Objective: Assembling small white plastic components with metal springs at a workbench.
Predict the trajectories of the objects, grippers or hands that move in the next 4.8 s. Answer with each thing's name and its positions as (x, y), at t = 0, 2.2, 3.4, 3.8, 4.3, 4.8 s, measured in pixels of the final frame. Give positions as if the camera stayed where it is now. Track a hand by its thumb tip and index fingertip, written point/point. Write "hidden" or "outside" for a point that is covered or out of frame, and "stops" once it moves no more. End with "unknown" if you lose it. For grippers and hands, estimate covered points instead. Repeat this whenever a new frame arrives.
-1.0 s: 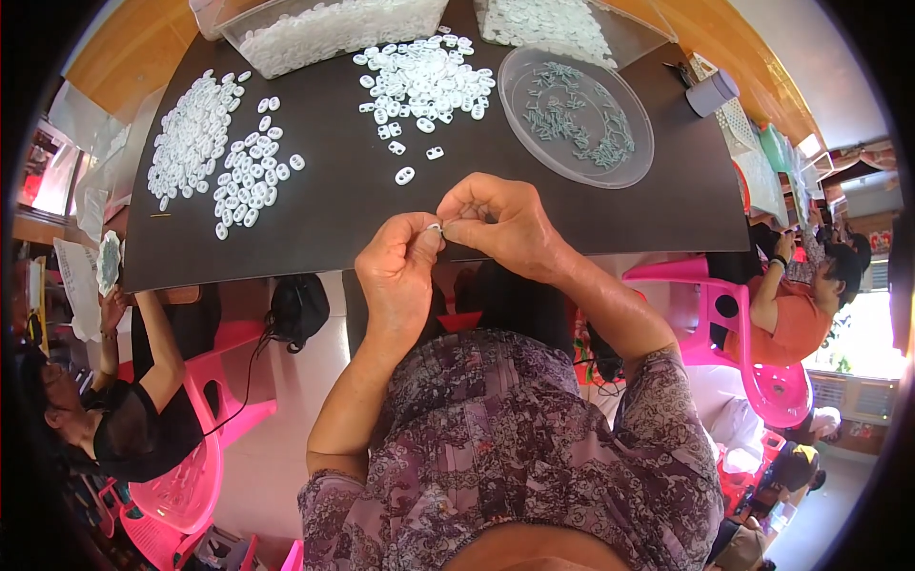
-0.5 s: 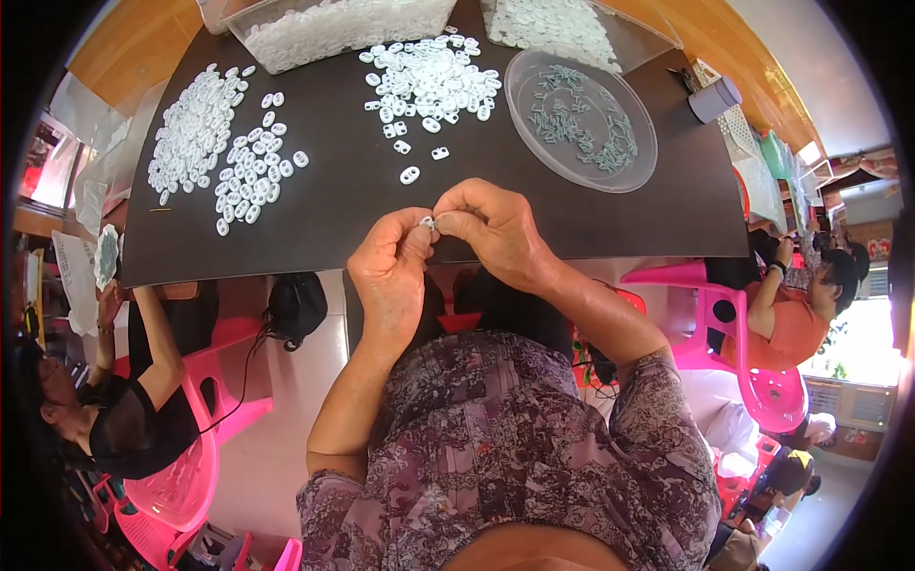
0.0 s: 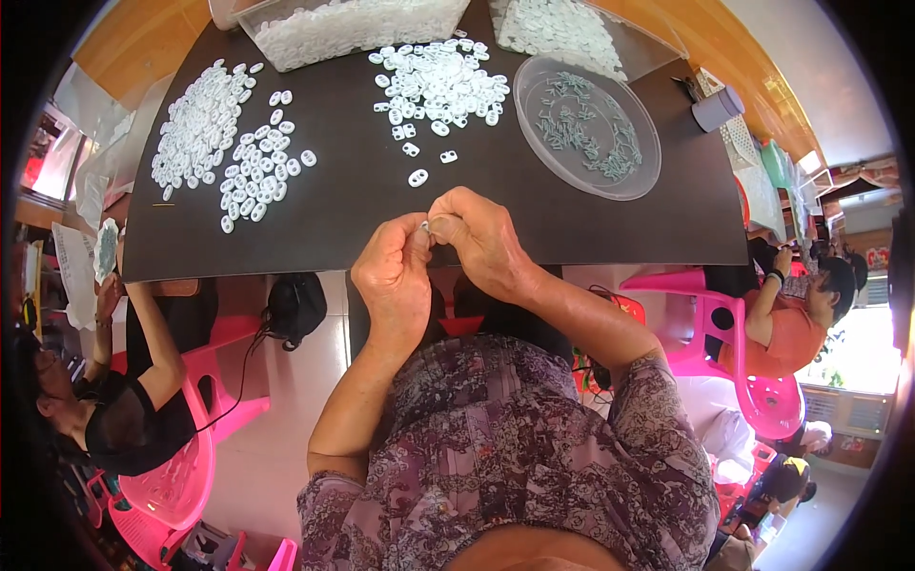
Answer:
white oval plastic shell: (417, 177) (421, 203) (420, 214) stops
left hand: (423, 227)/(427, 221) (408, 226)/(411, 214) (420, 225)/(417, 200) stops
right hand: (440, 219)/(441, 223) (433, 200)/(428, 194) (435, 214)/(425, 207) (438, 213)/(431, 207) (439, 221)/(429, 208) (442, 227)/(431, 199)

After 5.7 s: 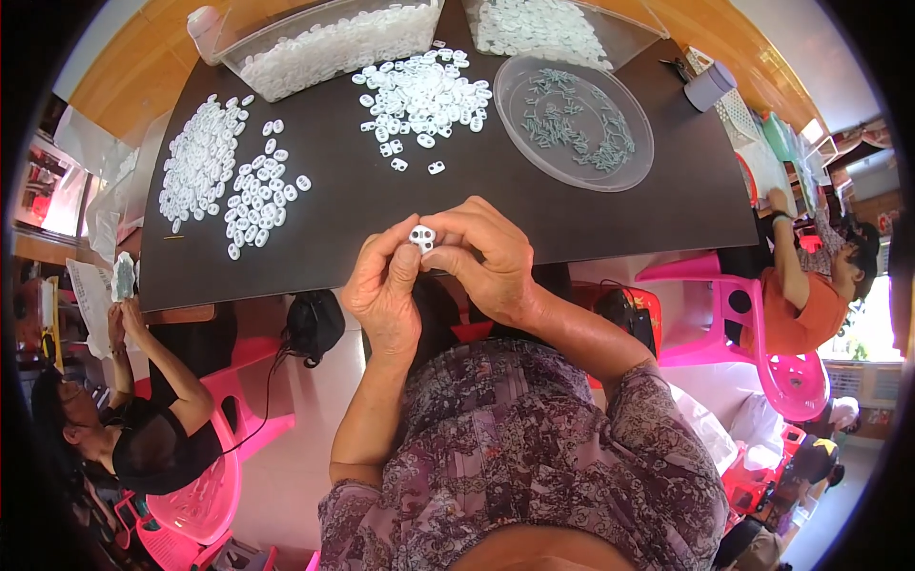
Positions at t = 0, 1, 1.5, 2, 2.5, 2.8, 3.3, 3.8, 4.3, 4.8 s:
white two-hole plastic base: (425, 244) (420, 251) (414, 253) (411, 257) (410, 261) (399, 260) (410, 246) (569, 29) hidden hidden
white oval plastic shell: (422, 234) (417, 241) (411, 243) (408, 249) (407, 256) (398, 256) (408, 243) (569, 27) hidden hidden
white two-hole plastic base: (399, 164) (399, 164) (399, 164) (399, 164) (399, 164) (399, 164) (399, 164) (395, 155) (391, 147) (413, 204)
left hand: (412, 244)/(409, 220) (408, 250)/(407, 229) (397, 254)/(397, 236) (394, 260)/(397, 241) (392, 263)/(396, 249) (383, 265)/(393, 253) (395, 251)/(400, 232) (384, 176)/(395, 165) (393, 171)/(391, 167) (409, 210)/(408, 199)
right hand: (432, 251)/(428, 223) (428, 254)/(424, 227) (420, 256)/(419, 227) (413, 260)/(415, 232) (409, 266)/(412, 242) (406, 257)/(403, 242) (419, 246)/(416, 226) (568, 34)/(572, 19) (566, 13)/(566, 2) (518, 126)/(520, 123)

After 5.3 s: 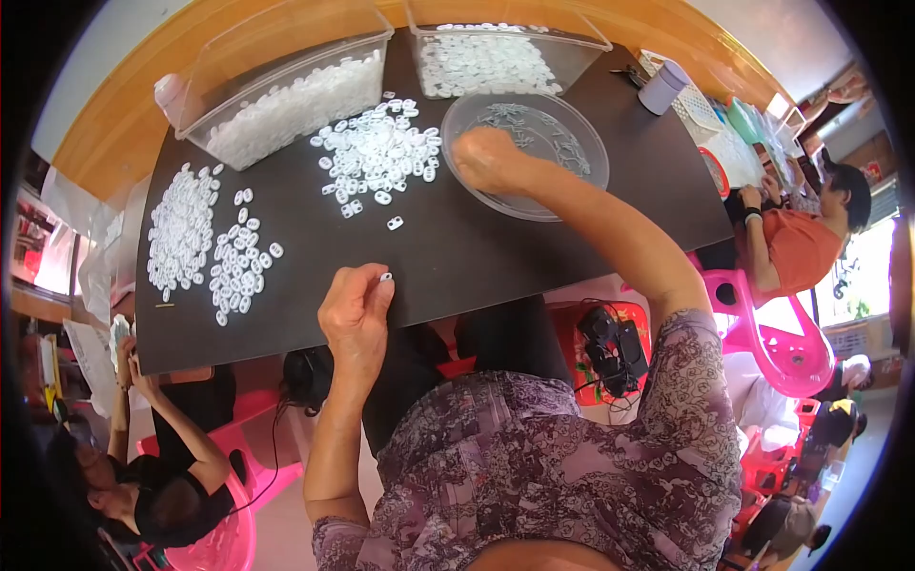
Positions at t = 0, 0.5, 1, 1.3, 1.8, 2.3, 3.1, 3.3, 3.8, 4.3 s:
white two-hole plastic base: (386, 277) (386, 284) (384, 284) (392, 283) (403, 284) (395, 287) (382, 291) (380, 291) (382, 301) (383, 307)
small metal spring: hidden hidden hidden (491, 174) (505, 173) (445, 255) (420, 277) (412, 283) (397, 296) (397, 299)
left hand: (386, 281)/(380, 273) (392, 285)/(384, 279) (390, 287)/(384, 279) (397, 287)/(392, 279) (405, 284)/(402, 278) (403, 283)/(405, 278) (391, 289)/(389, 288) (387, 291)/(387, 288) (385, 298)/(388, 295) (387, 304)/(391, 301)
right hand: (468, 165)/(472, 165) (475, 168)/(476, 167) (490, 161)/(489, 156) (499, 174)/(496, 166) (511, 177)/(507, 166) (457, 250)/(450, 238) (410, 293)/(407, 280) (409, 293)/(409, 290) (409, 291)/(407, 289) (408, 297)/(407, 297)

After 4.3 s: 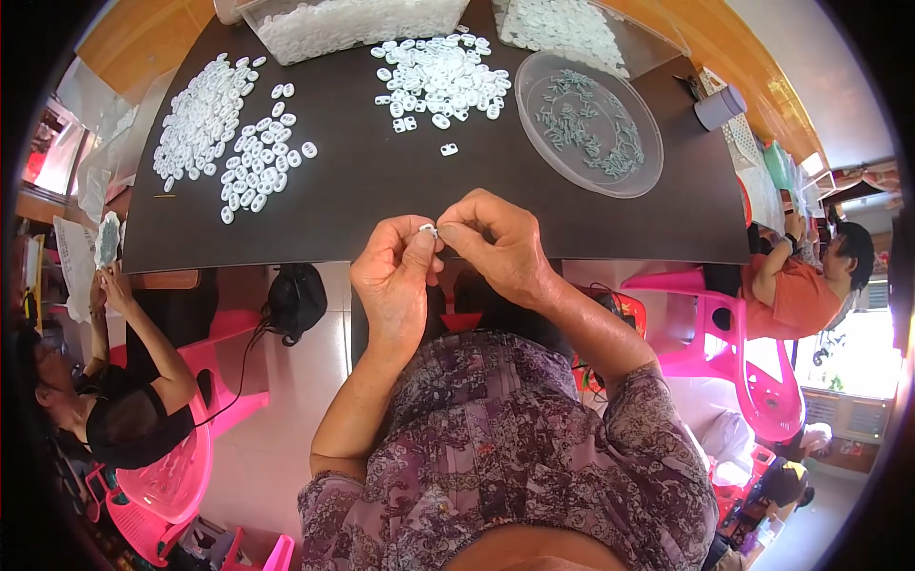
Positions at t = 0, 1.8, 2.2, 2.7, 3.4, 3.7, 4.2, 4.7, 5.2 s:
white two-hole plastic base: (427, 230) (417, 214) (414, 213) (416, 215) stops
small metal spring: (436, 228) (430, 212) (425, 210) (425, 208) (423, 215) (423, 216) (424, 216) hidden hidden
white oval plastic shell: (440, 121) hidden (436, 133) (435, 195) (430, 203) (429, 206) stops
left hand: (427, 230)/(431, 227) (415, 212)/(421, 212) (410, 211)/(416, 211) (414, 214)/(417, 203) (414, 218)/(419, 209) (416, 218)/(421, 207) (421, 223)/(419, 200) stops
right hand: (449, 229)/(448, 228) (441, 127)/(449, 125) (447, 135)/(453, 133) (446, 187)/(435, 183) (441, 197)/(432, 195) (442, 203)/(433, 202) (441, 205)/(432, 203) (438, 206)/(429, 204) (436, 211)/(426, 204)

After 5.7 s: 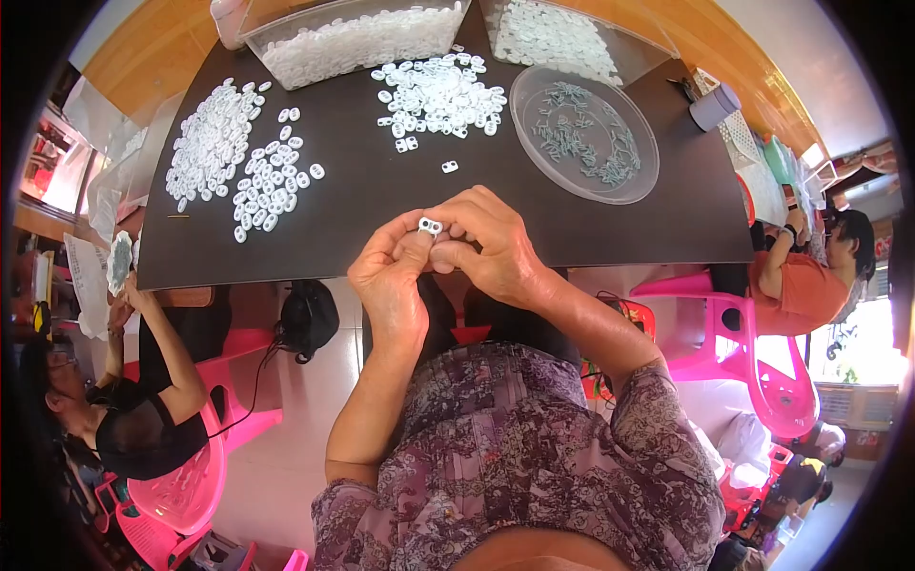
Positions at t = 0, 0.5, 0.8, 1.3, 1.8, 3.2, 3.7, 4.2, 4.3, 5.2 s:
white two-hole plastic base: (429, 234) (437, 241) (437, 244) (433, 249) (428, 252) (428, 258) hidden hidden hidden hidden
white oval plastic shell: (430, 226) (436, 233) (435, 234) (432, 239) (426, 244) (428, 256) hidden hidden hidden hidden
white two-hole plastic base: (449, 166) (449, 166) (449, 166) (449, 166) (449, 166) (449, 166) (449, 166) (455, 181) (456, 185) (467, 216)
left hand: (419, 229)/(421, 213) (423, 238)/(423, 222) (426, 241)/(424, 220) (422, 247)/(419, 225) (410, 251)/(414, 237) (412, 259)/(422, 250) (440, 175)/(441, 164) (449, 181)/(455, 176) (451, 189)/(460, 181) (472, 215)/(470, 211)
right hand: (441, 243)/(432, 217) (443, 246)/(439, 220) (443, 249)/(439, 224) (437, 258)/(433, 227) (433, 259)/(431, 229) (427, 265)/(435, 252) (589, 42)/(589, 32) (592, 12)/(591, 5) (587, 51)/(583, 42) (549, 160)/(555, 160)

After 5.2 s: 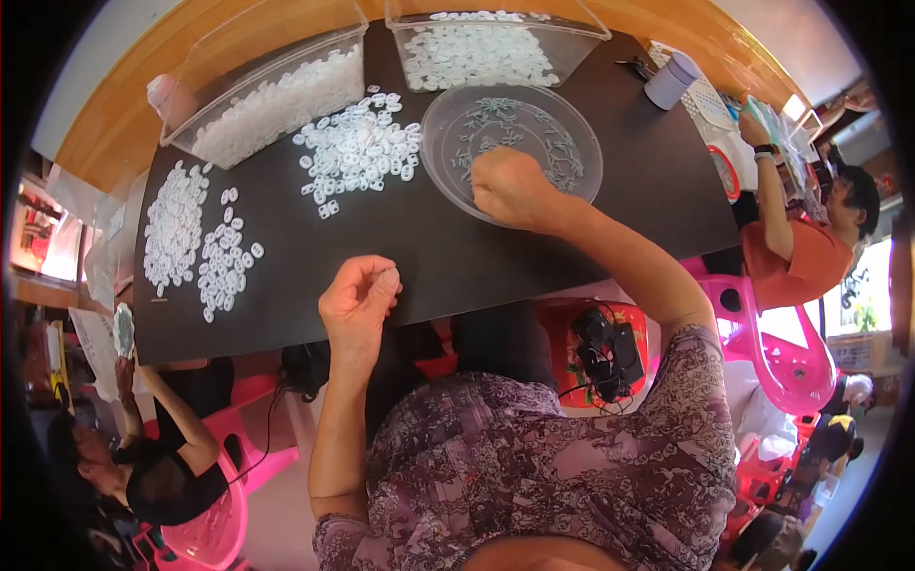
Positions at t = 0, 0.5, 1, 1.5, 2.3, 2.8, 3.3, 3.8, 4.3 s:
white two-hole plastic base: (389, 273) (395, 284) (394, 308) (385, 322) (380, 329) (380, 330) (379, 331) (371, 327) (366, 314)
small metal spring: hidden hidden (408, 298) (397, 318) (391, 323) (389, 323) (384, 324) (380, 324) hidden
left hand: (393, 271)/(392, 266) (403, 286)/(396, 267) (395, 310)/(395, 298) (388, 325)/(387, 316) (380, 330)/(381, 323) unknown
right hand: (479, 188)/(486, 186) (460, 254)/(453, 249) (415, 300)/(411, 290) (408, 320)/(402, 310) (402, 325)/(396, 315) (401, 326)/(395, 316) unknown

